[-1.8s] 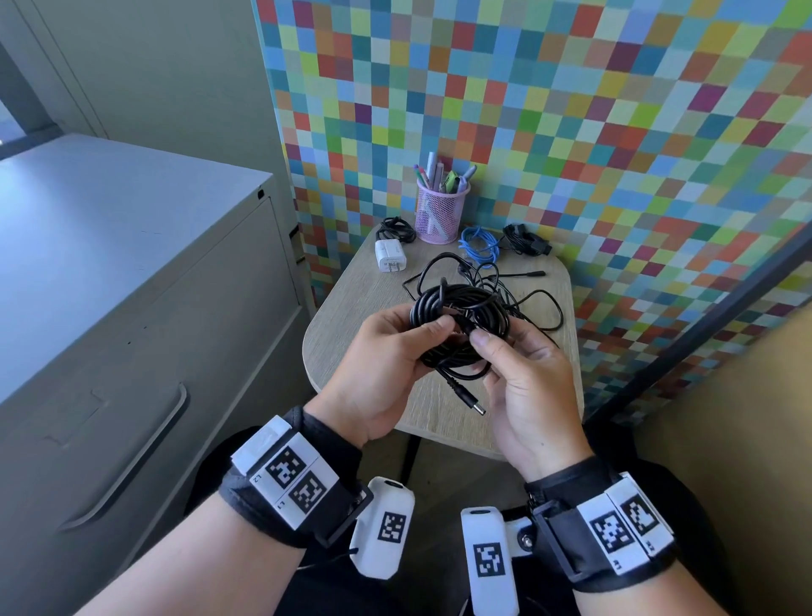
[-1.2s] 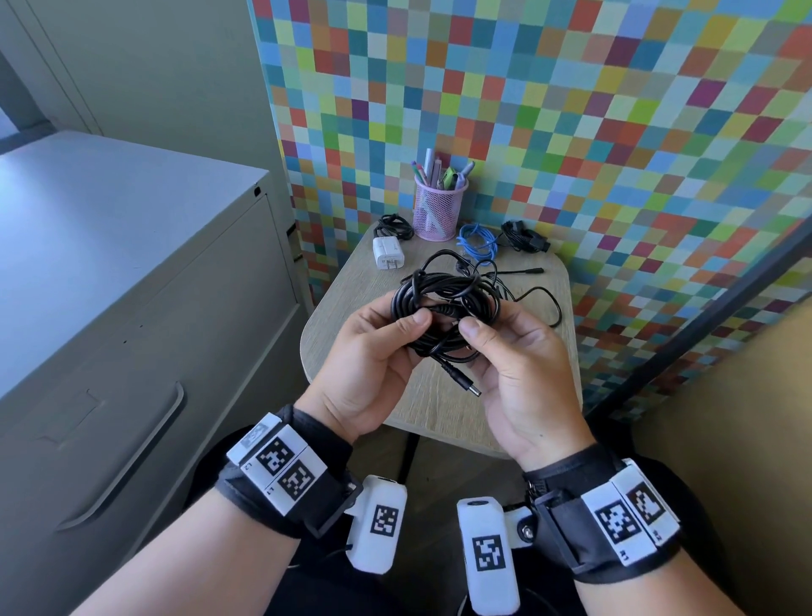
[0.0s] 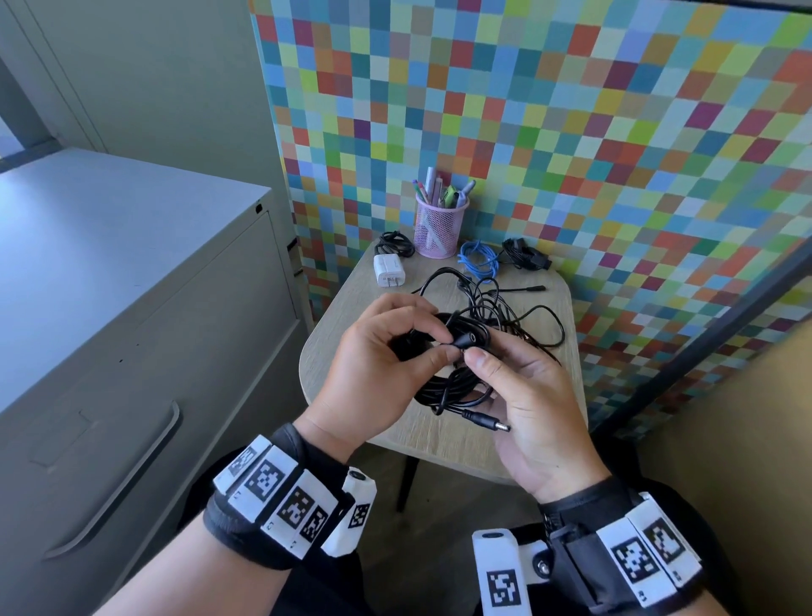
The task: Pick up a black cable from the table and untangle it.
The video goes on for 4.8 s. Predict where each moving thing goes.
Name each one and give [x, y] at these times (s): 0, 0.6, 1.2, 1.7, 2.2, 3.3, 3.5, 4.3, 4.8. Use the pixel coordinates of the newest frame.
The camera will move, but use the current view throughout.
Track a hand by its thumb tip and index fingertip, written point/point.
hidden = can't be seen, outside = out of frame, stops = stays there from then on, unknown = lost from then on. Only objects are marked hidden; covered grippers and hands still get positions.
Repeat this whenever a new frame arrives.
coiled black cable with barrel plug: [449, 362] [450, 356] [453, 341] [447, 347] [428, 355] [433, 377] [437, 374] [446, 369] [445, 367]
left hand: [453, 353]/[446, 345] [427, 334]/[436, 326] [448, 366]/[462, 381] [444, 361]/[457, 345] [422, 342]/[431, 345] [427, 362]/[430, 361] [430, 368]/[441, 363] [434, 354]/[445, 354] [446, 356]/[454, 333]
right hand: [475, 358]/[459, 338] [480, 349]/[469, 346] [484, 349]/[475, 341] [471, 357]/[464, 348] [457, 359]/[451, 335] [442, 378]/[436, 360] [448, 376]/[450, 350] [464, 363]/[493, 329] [473, 360]/[477, 350]

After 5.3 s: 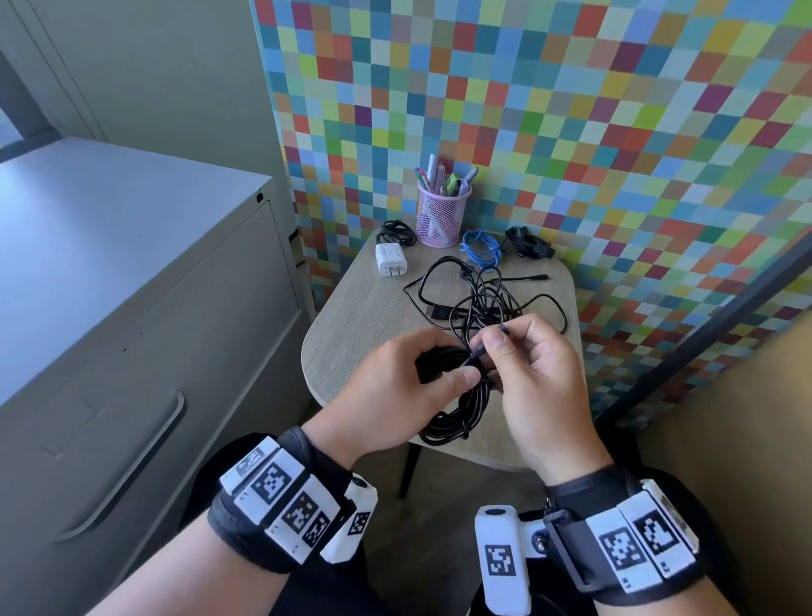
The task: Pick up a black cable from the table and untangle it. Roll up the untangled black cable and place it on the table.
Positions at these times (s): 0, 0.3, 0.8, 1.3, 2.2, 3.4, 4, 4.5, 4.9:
coiled black cable with barrel plug: [454, 392] [448, 394] [437, 375] [435, 382] [431, 373] [611, 264] [562, 265] [534, 277] [542, 273]
tangled black cable: [490, 301] [490, 301] [490, 301] [490, 301] [490, 301] [544, 312] [532, 334] [477, 344] [477, 346]
thick black looped cable: [449, 300] [449, 300] [449, 300] [449, 300] [449, 300] [475, 311] [451, 344] [419, 350] [434, 348]
left hand: [467, 363]/[463, 357] [451, 349]/[450, 360] [439, 343]/[443, 347] [442, 354]/[443, 341] [415, 345]/[419, 356] [498, 384]/[517, 328] [427, 402]/[441, 388] [389, 404]/[411, 378] [415, 403]/[440, 358]
right hand: [486, 330]/[481, 343] [477, 338]/[475, 313] [451, 367]/[455, 318] [454, 368]/[452, 330] [460, 362]/[456, 331] [622, 268]/[621, 253] [568, 270]/[569, 264] [551, 288]/[557, 275] [519, 306]/[511, 296]

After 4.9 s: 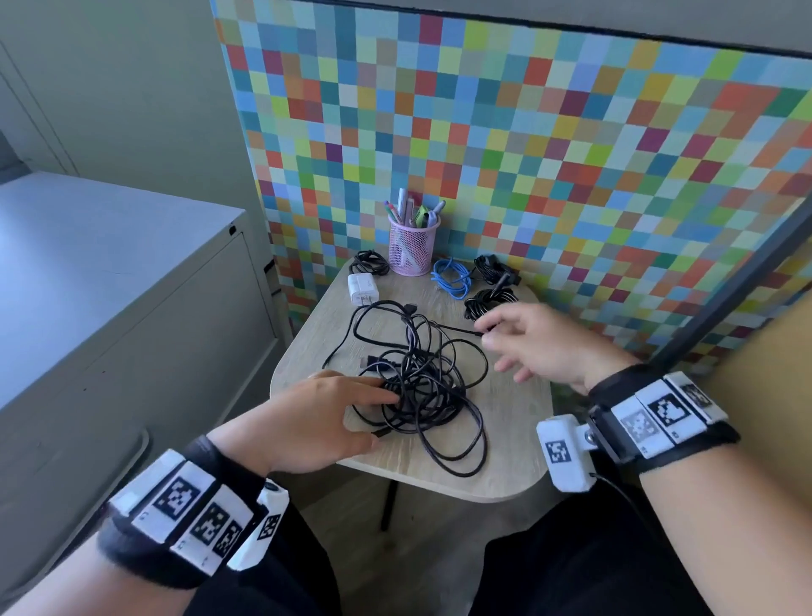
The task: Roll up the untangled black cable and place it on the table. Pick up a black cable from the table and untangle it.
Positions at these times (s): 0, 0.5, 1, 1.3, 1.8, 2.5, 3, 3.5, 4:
tangled black cable: [422, 385] [421, 396] [435, 383] [490, 306] [489, 292] [461, 335] [440, 349] [427, 344] [424, 353]
thick black looped cable: [401, 378] [401, 386] [404, 389] [412, 365] [410, 367] [400, 432] stops
left hand: [381, 435]/[407, 389] [365, 370]/[381, 368] [359, 360]/[381, 331] [375, 359]/[387, 340] [435, 408]/[435, 381] [457, 398]/[450, 390] [412, 370]/[423, 374] [385, 350]/[403, 358] [407, 361]/[408, 384]
right hand: [483, 335]/[475, 325] [460, 408]/[462, 382] [447, 384]/[434, 340] [492, 306]/[468, 287] [486, 293]/[461, 268] [452, 340]/[474, 322] [467, 331]/[474, 351] [450, 359]/[464, 354] [440, 361]/[444, 353]

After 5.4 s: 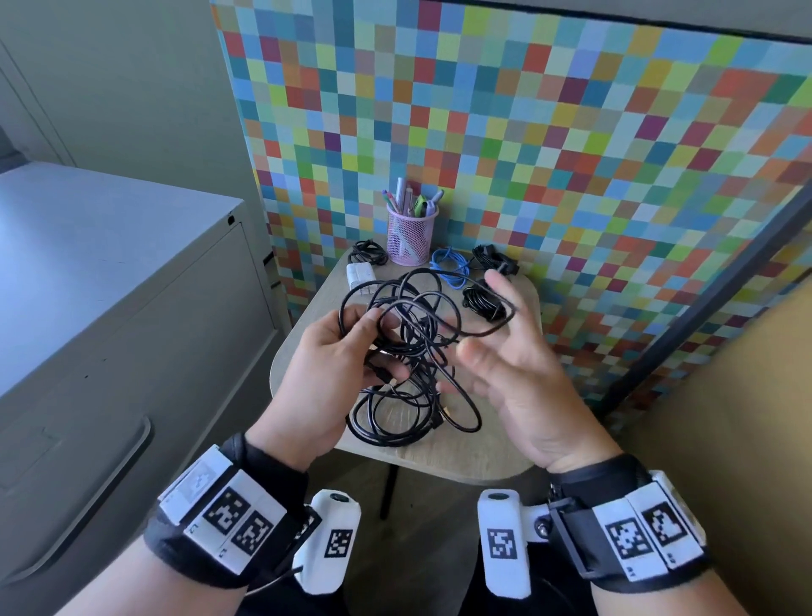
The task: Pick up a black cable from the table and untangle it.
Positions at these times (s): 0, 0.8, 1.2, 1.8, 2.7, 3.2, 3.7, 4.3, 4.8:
tangled black cable: [416, 326] [434, 357] [428, 364] [428, 367] [416, 370] [404, 339] [396, 332] [402, 330] [412, 320]
left hand: [376, 309]/[395, 331] [383, 319]/[397, 328] [393, 330]/[410, 340] [382, 329]/[400, 331] [409, 327]/[419, 358] [374, 313]/[385, 331] [361, 298]/[375, 316] [373, 308]/[379, 312] [360, 321]/[389, 295]
right hand: [457, 336]/[482, 273] [449, 362]/[453, 295] [437, 355]/[465, 287] [456, 348]/[488, 333] [433, 380]/[451, 332] [495, 343]/[485, 308] [501, 326]/[484, 341] [455, 375]/[452, 361] [452, 360]/[450, 358]

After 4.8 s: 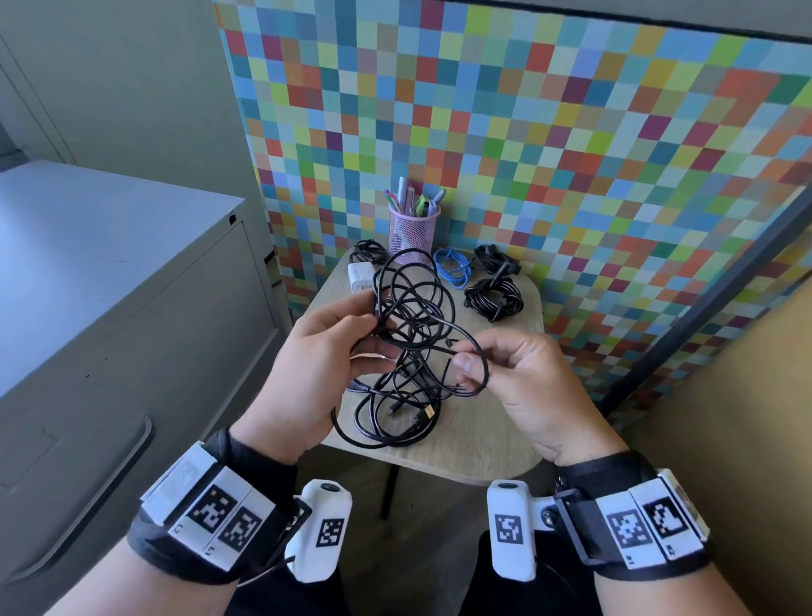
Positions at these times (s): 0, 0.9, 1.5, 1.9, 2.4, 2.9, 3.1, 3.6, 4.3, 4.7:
tangled black cable: [415, 320] [431, 324] [426, 329] [413, 326] [420, 327] [425, 329] [438, 354] [430, 358] [420, 358] [419, 358]
left hand: [362, 321]/[391, 295] [391, 333]/[406, 308] [418, 340]/[430, 334] [384, 317]/[401, 322] [401, 324]/[416, 331] [401, 331]/[411, 342] [417, 358]/[416, 370] [392, 344]/[396, 354] stops
right hand: [455, 361]/[452, 358] [452, 358]/[451, 356] [438, 357]/[436, 355] [441, 368]/[441, 364] [432, 364]/[428, 360] [461, 341]/[455, 336] [465, 316]/[454, 288] [502, 296]/[485, 288] [514, 295]/[489, 282] [481, 289]/[471, 299]

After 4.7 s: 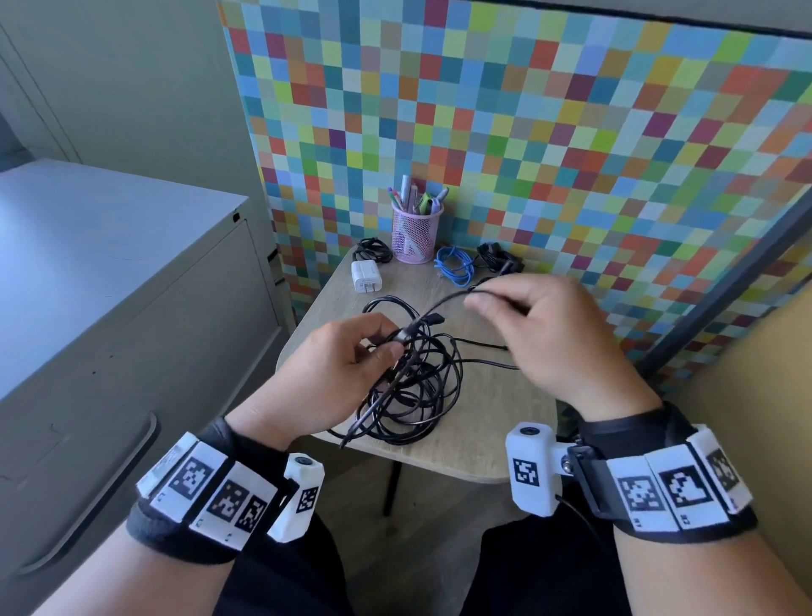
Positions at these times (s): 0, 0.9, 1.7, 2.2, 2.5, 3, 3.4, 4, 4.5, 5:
tangled black cable: [422, 356] [423, 350] [429, 356] [429, 362] [424, 363] [429, 357] [425, 352] [422, 345] [444, 342] [461, 327]
left hand: [394, 343]/[396, 353] [374, 326]/[389, 325] [431, 365]/[425, 355] [433, 363]/[436, 349] [431, 370]/[425, 371] [434, 374]/[424, 374] [404, 329]/[401, 339] [319, 296]/[278, 327] [277, 281]/[289, 299] [409, 367]/[374, 387]
right hand: [485, 287]/[474, 296] [472, 329]/[462, 336] [458, 326]/[449, 333] [452, 335]/[451, 334] [418, 357]/[424, 344] [432, 352]/[429, 339] [464, 336]/[462, 326] [490, 355]/[463, 338] [518, 340]/[495, 323] [521, 320]/[508, 300]

